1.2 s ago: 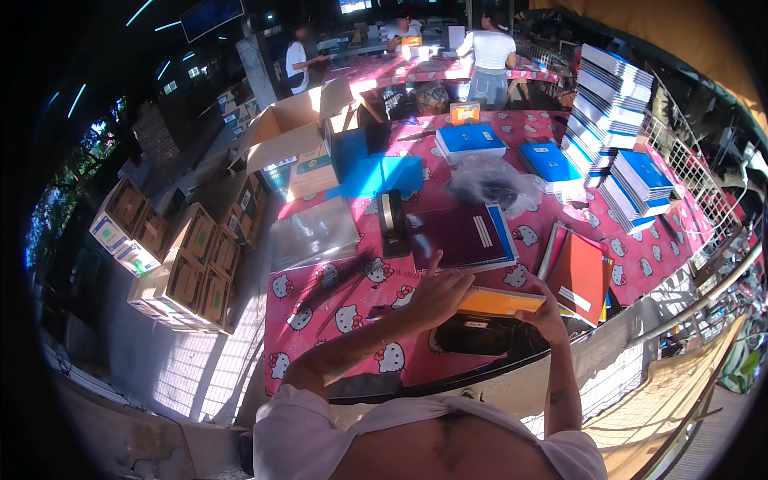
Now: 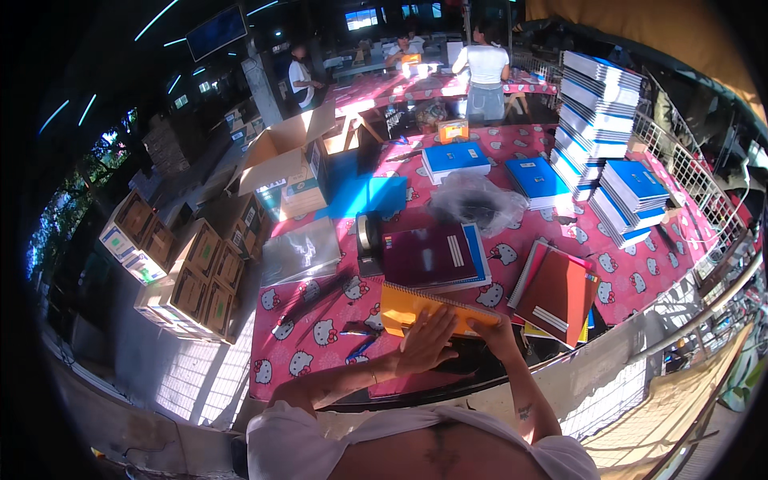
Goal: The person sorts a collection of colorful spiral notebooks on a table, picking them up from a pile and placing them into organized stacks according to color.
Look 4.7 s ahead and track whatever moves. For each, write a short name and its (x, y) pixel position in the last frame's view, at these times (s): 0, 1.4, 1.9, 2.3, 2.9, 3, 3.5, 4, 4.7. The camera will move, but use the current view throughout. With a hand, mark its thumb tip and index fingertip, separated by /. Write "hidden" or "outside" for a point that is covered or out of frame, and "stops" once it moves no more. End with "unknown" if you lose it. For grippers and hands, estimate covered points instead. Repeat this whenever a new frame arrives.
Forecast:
yellow-orange spiral notebook: (434, 312) (421, 308) (455, 316) (427, 317) (412, 325) (413, 324) (479, 285) (558, 289) (539, 300)
maroon spiral notebook: (427, 256) (427, 256) (427, 256) (427, 256) (427, 256) (427, 256) (427, 256) (426, 257) (485, 315)
blue-handled pliers: (364, 340) (364, 340) (370, 336) (375, 333) (385, 328) (385, 328) (358, 332) (356, 338) (356, 338)
left hand: (458, 342)/(453, 308) (496, 339)/(491, 297) (383, 333)/(363, 310) (365, 334)/(356, 318) (379, 318)/(398, 321) (376, 317)/(398, 321) (364, 337)/(368, 325) (407, 291)/(416, 282) (450, 294)/(458, 286)
right hand: (470, 323)/(468, 314) (474, 321)/(471, 314) (454, 378)/(462, 356) (411, 344)/(404, 321) (408, 307)/(410, 299) (408, 307)/(409, 298) (541, 284)/(548, 272) (544, 291)/(564, 269) (501, 338)/(505, 325)

